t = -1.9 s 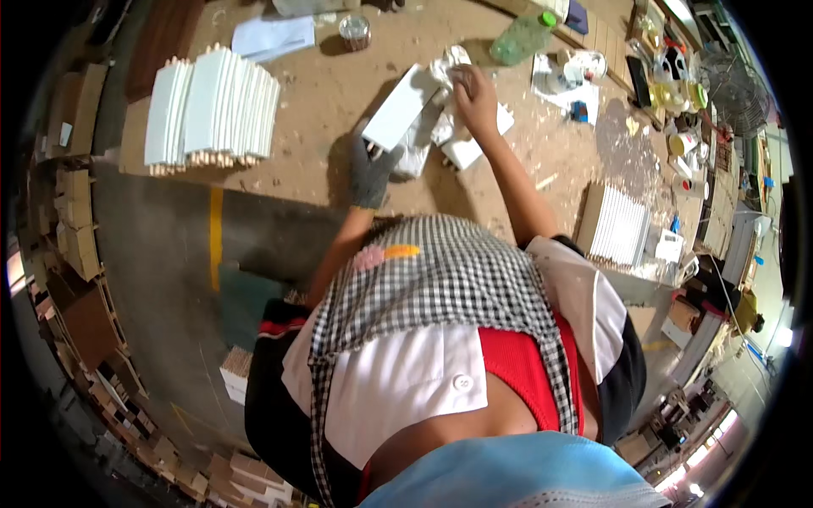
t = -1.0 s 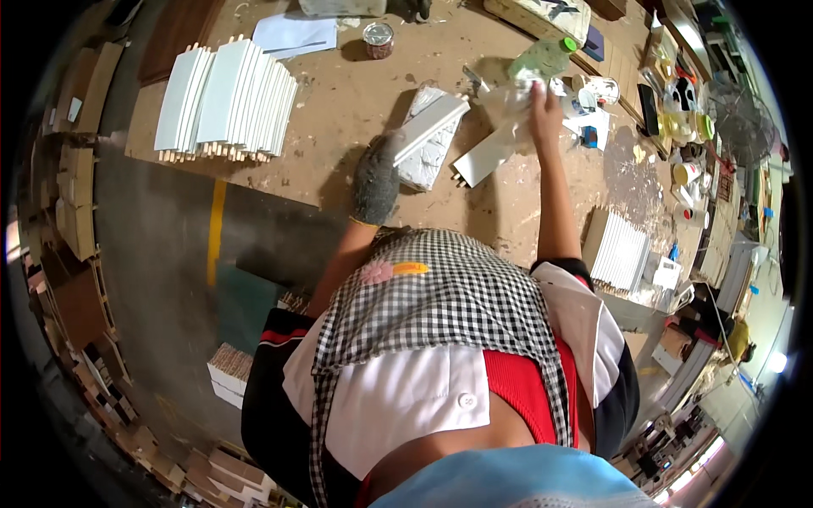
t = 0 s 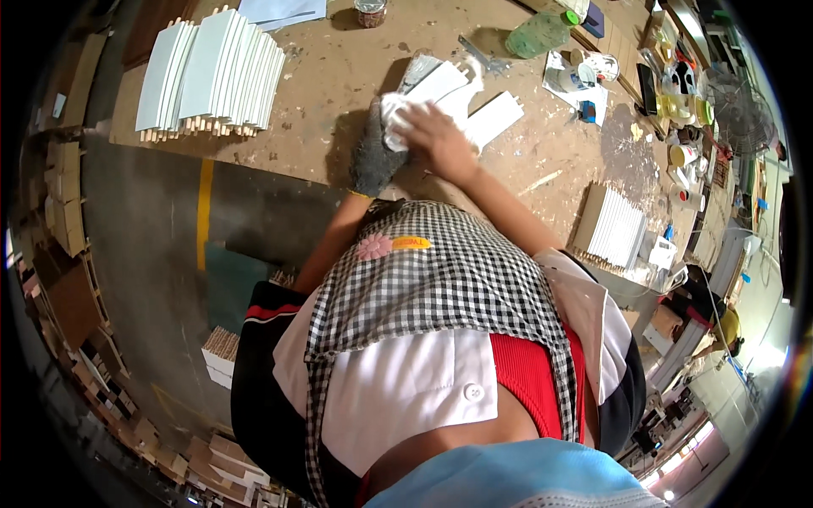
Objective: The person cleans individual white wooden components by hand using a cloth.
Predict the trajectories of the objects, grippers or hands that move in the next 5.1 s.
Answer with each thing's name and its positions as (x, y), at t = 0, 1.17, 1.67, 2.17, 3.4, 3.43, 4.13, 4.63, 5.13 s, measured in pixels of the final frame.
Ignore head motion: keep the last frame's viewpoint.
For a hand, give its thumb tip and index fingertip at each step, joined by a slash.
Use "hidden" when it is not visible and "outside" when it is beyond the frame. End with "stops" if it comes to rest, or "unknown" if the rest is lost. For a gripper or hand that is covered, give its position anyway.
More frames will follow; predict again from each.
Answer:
white wooden slat with dowels: (429, 91) (430, 97) (417, 91) (423, 89) (423, 92) (421, 92) (443, 78) (419, 87) (411, 97)
white cloth rag: (404, 117) (511, 88) (514, 173) (514, 173) (514, 173) (514, 173) (514, 173) (514, 173) (535, 174)
small blue scraper: (587, 110) (587, 110) (592, 115) (484, 59) (433, 56) (428, 58) (387, 89) (531, 108) (584, 115)
left hand: (412, 145)/(379, 105) (414, 142)/(393, 101) (388, 106)/(364, 80) (397, 98)/(375, 78) (396, 106)/(370, 73) (396, 107)/(370, 73) (364, 85)/(391, 83) (353, 88)/(380, 87) (360, 107)/(374, 104)
right hand: (421, 131)/(407, 115) (519, 74)/(516, 75) (587, 117)/(598, 113) (496, 69)/(479, 51) (456, 70)/(427, 51) (460, 67)/(430, 48) (417, 98)/(389, 82) (532, 115)/(531, 102) (486, 171)/(497, 145)

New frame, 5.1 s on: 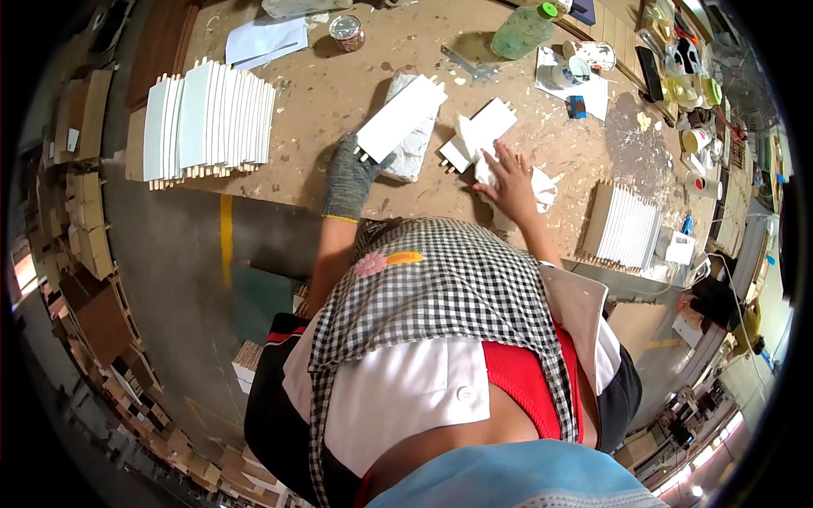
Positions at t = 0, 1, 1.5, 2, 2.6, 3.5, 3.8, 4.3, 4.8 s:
white wooden slat with dowels: (400, 118) (436, 98) (378, 120) (191, 96) hidden hidden hidden hidden hidden
white wooden slat with dowels: (479, 135) (479, 135) (479, 135) (479, 135) (479, 135) (431, 109) (414, 118) (417, 105) (417, 111)
white cloth rag: (523, 182) (462, 142) (384, 215) (454, 215) (547, 205) (550, 194) (419, 120) (384, 134) (528, 11)
left hand: (352, 135)/(366, 129) (406, 135)/(403, 113) (353, 109)/(370, 102) (178, 62)/(162, 65) (247, 94)/(223, 80) (419, 139)/(405, 99) (385, 134)/(386, 117) (391, 148)/(374, 122) (401, 148)/(375, 121)
right hand: (485, 180)/(492, 153) (474, 100)/(460, 94) (413, 164)/(406, 147) (467, 167)/(461, 145) (575, 177)/(557, 171) (572, 162)/(568, 146) (428, 122)/(435, 103) (396, 142)/(392, 135) (516, 3)/outside

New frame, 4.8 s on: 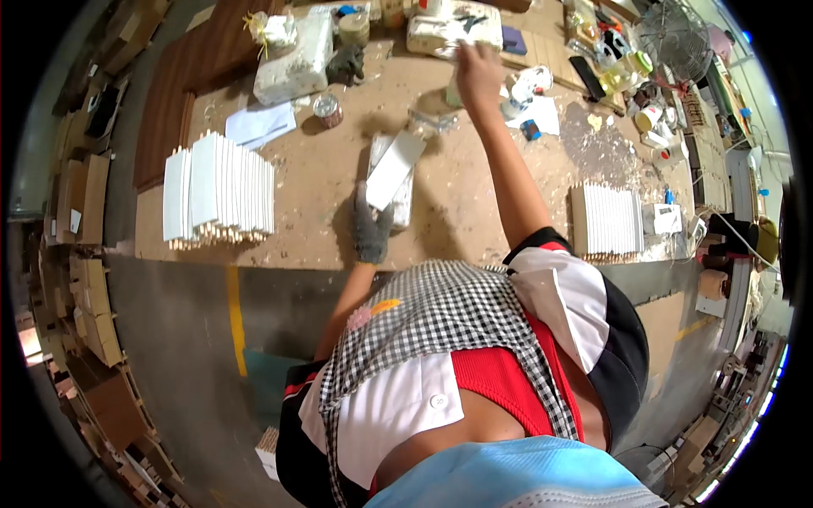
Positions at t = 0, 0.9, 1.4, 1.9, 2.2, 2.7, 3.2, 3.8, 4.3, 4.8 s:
white cloth rag: (460, 57) (498, 118) (478, 55) (384, 191) (389, 185) (392, 167) (390, 179) (428, 146) (448, 142) (391, 188)
green plastic bottle: (457, 86) (500, 74) (459, 82) stops
right hand: (455, 54)/(458, 46) (521, 100)/(508, 93) (475, 72)/(483, 53) (388, 214)/(378, 190) (393, 197)/(382, 184) (402, 183)/(389, 175) (400, 183)/(391, 172) (433, 130)/(435, 119) (451, 122)/(453, 119) (402, 198)/(392, 182)

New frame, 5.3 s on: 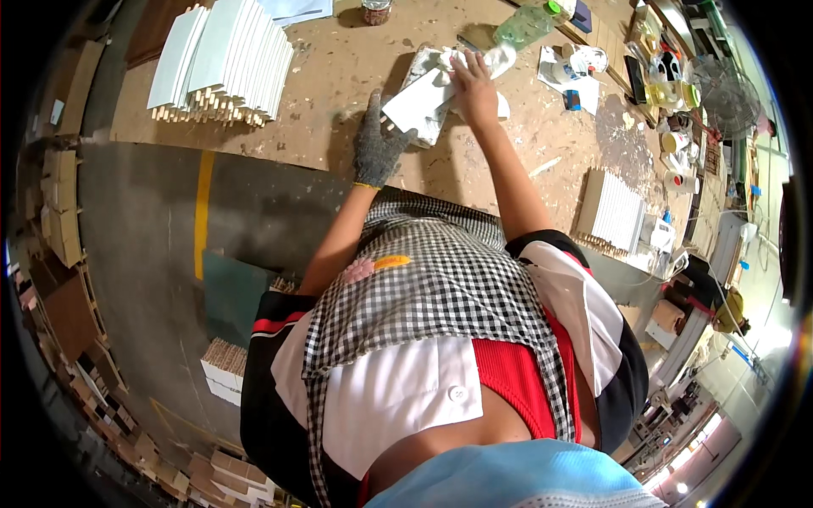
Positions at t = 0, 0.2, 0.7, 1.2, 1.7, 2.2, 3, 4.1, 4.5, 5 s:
white wooden slat with dowels: (420, 100) (427, 90) (423, 93) (411, 92) (416, 90) (411, 94) (414, 93) (413, 91) (402, 100) (405, 96)
white cloth rag: (480, 67) (409, 111) (457, 133) (524, 166) stops
small blue scraper: (572, 99) (572, 99) (572, 99) (565, 99) (452, 59) (439, 59) (443, 57) (487, 54) (399, 70) (373, 73)
left hand: (417, 130)/(377, 91) (407, 131)/(371, 96) (413, 133)/(383, 98) (396, 119)/(368, 83) (396, 105)/(375, 84) (395, 106)/(377, 86) (398, 104)/(378, 84) (371, 90)/(368, 83) (386, 113)/(360, 84) (386, 104)/(370, 81)
right hand: (454, 72)/(453, 60) (416, 125)/(406, 109) (456, 141)/(459, 135) (559, 100)/(574, 93) (468, 69)/(448, 49) (459, 71)/(430, 54) (460, 69)/(435, 51) (488, 67)/(489, 46) (413, 78)/(397, 61) (390, 80)/(363, 74)

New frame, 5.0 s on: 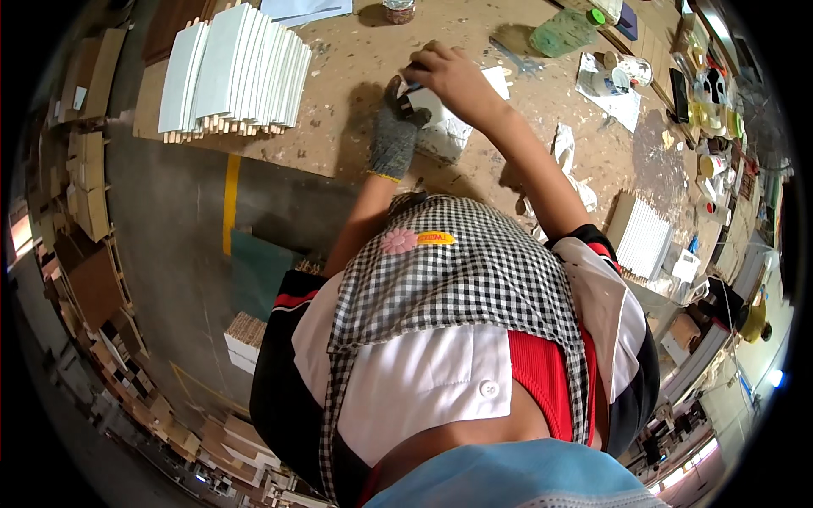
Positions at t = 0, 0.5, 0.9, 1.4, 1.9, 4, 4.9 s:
white wooden slat with dowels: (445, 98) (455, 101) (452, 103) (459, 91) (466, 87) (472, 85) (464, 102)
white cloth rag: (568, 175) (568, 175) (568, 175) (509, 108) (519, 71) (462, 165) (550, 154)
small blue scraper: (413, 79) (607, 116) (624, 114) stops
left hand: (425, 106)/(409, 80) (420, 111)/(395, 92) (399, 128)/(381, 115) (444, 130)/(411, 89) (455, 123)/(419, 82) (452, 115)/(430, 80) (445, 136)/(432, 94)
right hand: (430, 86)/(402, 76) (600, 119)/(606, 114) (592, 127)/(596, 121) (517, 97)/(526, 82) (514, 35)/(515, 36) (475, 178)/(461, 166) (547, 115)/(543, 115)

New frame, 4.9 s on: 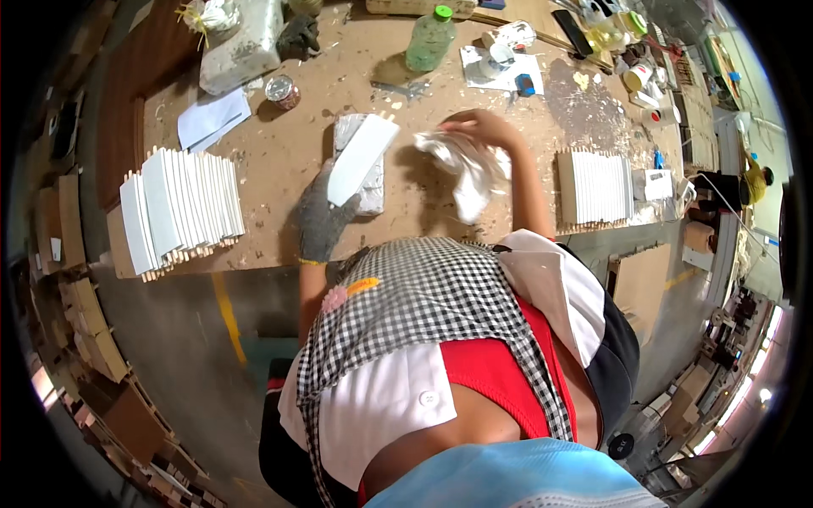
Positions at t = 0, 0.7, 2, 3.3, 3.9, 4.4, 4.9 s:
white cloth rag: (465, 165) (476, 182) stops
small blue scraper: (525, 85) (441, 96) (367, 111) (365, 113) (352, 130) (394, 127) (541, 94)
left hand: (357, 196)/(332, 164) (351, 180)/(334, 150) (351, 180)/(335, 148) (353, 182)/(326, 143) (336, 180)/(303, 160) (335, 185)/(300, 158) (343, 191)/(309, 147)
right hand: (449, 129)/(449, 129) (460, 111)/(445, 88) (391, 118)/(366, 110) (390, 119)/(362, 111) (380, 133)/(353, 119) (400, 149)/(395, 117) (538, 91)/(563, 90)

